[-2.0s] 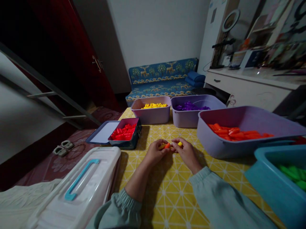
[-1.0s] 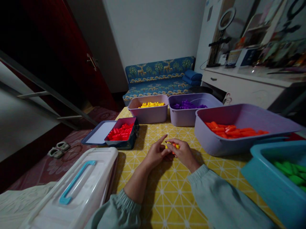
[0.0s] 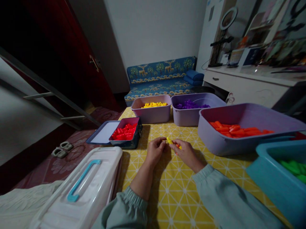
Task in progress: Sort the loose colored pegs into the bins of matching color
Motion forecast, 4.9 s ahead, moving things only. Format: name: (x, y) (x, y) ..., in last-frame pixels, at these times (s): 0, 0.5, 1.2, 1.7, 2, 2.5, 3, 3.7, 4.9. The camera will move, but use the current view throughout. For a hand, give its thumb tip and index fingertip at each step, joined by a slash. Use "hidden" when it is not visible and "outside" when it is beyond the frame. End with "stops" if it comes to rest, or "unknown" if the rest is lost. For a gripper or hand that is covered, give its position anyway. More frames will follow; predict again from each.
yellow peg: (169, 141) (156, 99) hidden hidden hidden hidden hidden hidden hidden
orange peg: (177, 146) (165, 112) (169, 134) (166, 138) (164, 139) (239, 108) hidden hidden hidden
yellow peg: (181, 148) (178, 145) (173, 140) (171, 147) (182, 141) (209, 127) (186, 132) (165, 138) hidden
left hand: (166, 141)/(168, 139) (166, 142)/(169, 141) (162, 137)/(163, 133) (165, 141)/(165, 136) (165, 138)/(163, 138) (164, 137)/(165, 137) (173, 143)/(171, 145) (165, 138)/(164, 138) (167, 137)/(173, 145)
right hand: (170, 144)/(170, 146) (155, 103)/(161, 110) (172, 132)/(171, 129) (166, 139)/(167, 136) (163, 142)/(163, 143) (219, 108)/(209, 109) (188, 125)/(173, 128) (166, 135)/(167, 136) (164, 140)/(162, 145)

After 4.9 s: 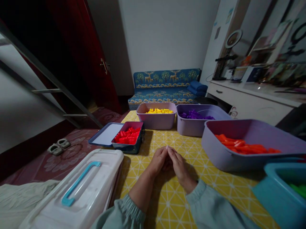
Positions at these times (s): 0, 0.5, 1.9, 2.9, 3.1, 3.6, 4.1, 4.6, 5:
left hand: (171, 146)/(177, 154) (172, 145)/(175, 155) (172, 146)/(174, 155) (176, 150)/(178, 153) (175, 150)/(176, 154) (173, 147)/(169, 157) (171, 148)/(177, 148) stops
right hand: (168, 148)/(165, 153) (167, 148)/(165, 155) (167, 148)/(163, 152) (173, 144)/(169, 153) (171, 146)/(168, 154) stops

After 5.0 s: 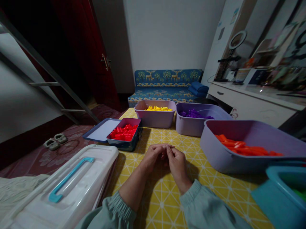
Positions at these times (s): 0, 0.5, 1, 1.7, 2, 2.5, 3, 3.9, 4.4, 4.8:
white lid with blue handle: (70, 184) (70, 184) (70, 184) (70, 184) (70, 184) (70, 184) (70, 184) (70, 184) (70, 184) (78, 184)
left hand: (168, 146)/(173, 148) (167, 147)/(172, 149) (166, 147)/(172, 149) (170, 149)/(174, 147) (169, 148)/(171, 150) (170, 147)/(168, 151) (169, 147)/(171, 149) (168, 146)/(168, 145) (131, 171)/(134, 156) (46, 187)/(48, 177)
right hand: (167, 145)/(165, 156) (166, 146)/(164, 156) (165, 147)/(162, 155) (166, 145)/(164, 155) (165, 147)/(163, 156) (165, 148)/(162, 156) (166, 146)/(161, 150) (165, 150)/(163, 149) (161, 153)/(161, 153) (161, 153)/(161, 153)

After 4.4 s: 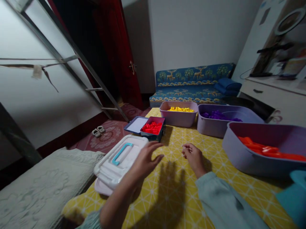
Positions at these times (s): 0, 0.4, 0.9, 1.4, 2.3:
white lid with blue handle: (122, 156) (123, 159) (136, 164) (153, 170) hidden
left hand: (162, 153)/(164, 145) (109, 157)/(108, 151) unknown
right hand: (183, 147)/(183, 148) (183, 147)/(182, 147) (183, 148)/(182, 148) (197, 143)/(184, 148) unknown

